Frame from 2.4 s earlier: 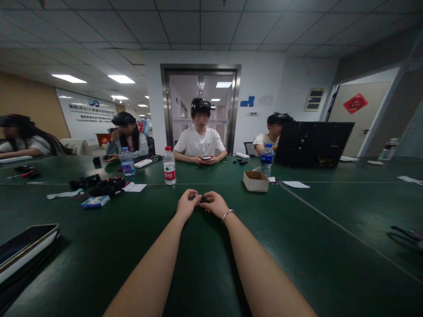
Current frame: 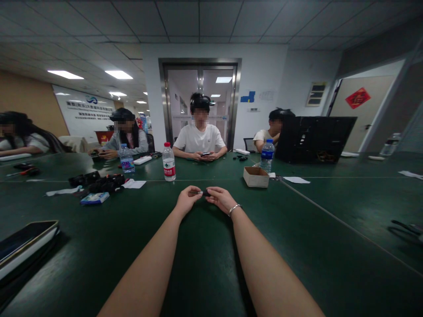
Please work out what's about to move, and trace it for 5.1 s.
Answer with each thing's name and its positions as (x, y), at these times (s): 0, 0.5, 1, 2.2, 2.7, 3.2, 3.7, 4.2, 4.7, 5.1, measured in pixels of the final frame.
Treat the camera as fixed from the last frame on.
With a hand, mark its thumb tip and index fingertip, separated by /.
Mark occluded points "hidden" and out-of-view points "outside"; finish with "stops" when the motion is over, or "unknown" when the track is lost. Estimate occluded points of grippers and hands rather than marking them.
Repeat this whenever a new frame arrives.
left hand: (203, 194)/(200, 191) (202, 191)/(201, 195) (201, 191)/(201, 197) (200, 188)/(199, 202) (205, 198)/(201, 191) stops

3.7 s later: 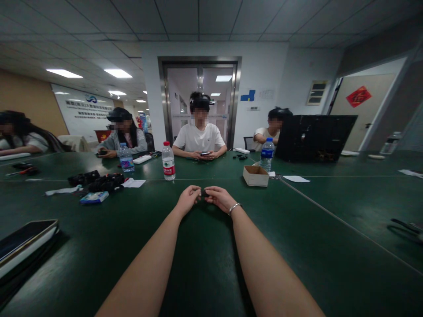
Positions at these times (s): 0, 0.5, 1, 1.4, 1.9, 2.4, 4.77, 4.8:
small black cylindrical part with silver metal tip: (204, 194) (204, 194) (204, 193) (205, 192) (204, 193) (205, 192) (332, 248) (321, 243)
right hand: (205, 192)/(206, 190) (206, 192)/(206, 190) (205, 191)/(206, 189) (207, 191)/(206, 189) (206, 192)/(206, 189) (207, 190)/(207, 189) (319, 255)/(319, 251) (309, 248)/(309, 245)

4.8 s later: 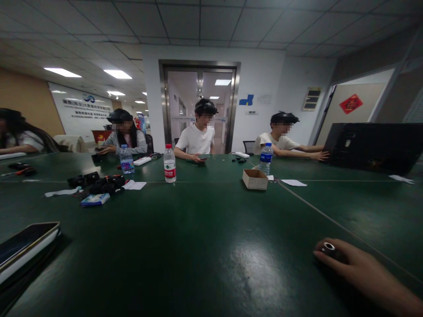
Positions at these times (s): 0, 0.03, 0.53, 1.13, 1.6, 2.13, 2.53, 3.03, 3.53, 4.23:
small black cylindrical part with silver metal tip: (330, 250) (320, 245) (223, 201) (207, 198) (215, 195) (209, 196) stops
right hand: (318, 256)/(318, 252) (308, 250)/(308, 247) (217, 209)/(220, 202) (201, 204)/(205, 200) (212, 197)/(207, 194) (207, 201)/(207, 195) (208, 198)/(207, 192) (208, 198)/(207, 192) (207, 199)/(207, 192) (208, 194)/(209, 191)

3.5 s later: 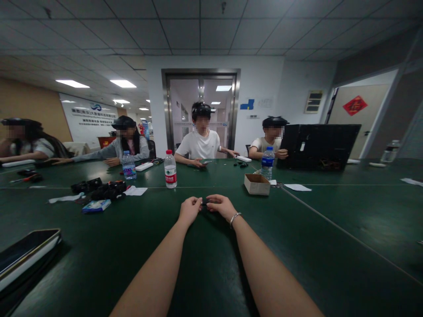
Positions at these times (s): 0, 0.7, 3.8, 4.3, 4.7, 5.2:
left hand: (202, 198)/(202, 203) (203, 201)/(203, 199) (220, 213)/(213, 204) (203, 202)/(203, 203) (203, 205)/(202, 202) (202, 205)/(201, 201)

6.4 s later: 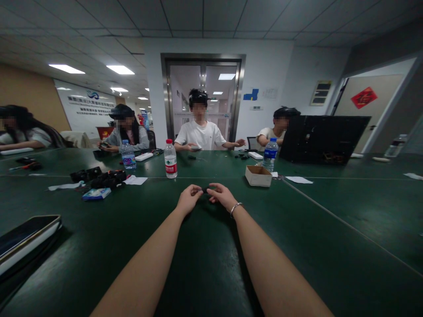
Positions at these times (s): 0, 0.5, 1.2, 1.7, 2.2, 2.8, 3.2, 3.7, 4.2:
right hand: (208, 191)/(208, 187) (207, 190)/(208, 191) (206, 193)/(207, 187) (208, 188)/(209, 195) (207, 188)/(208, 190) (207, 186)/(210, 195) (207, 188)/(209, 196) (209, 184)/(212, 200) (206, 192)/(207, 189)

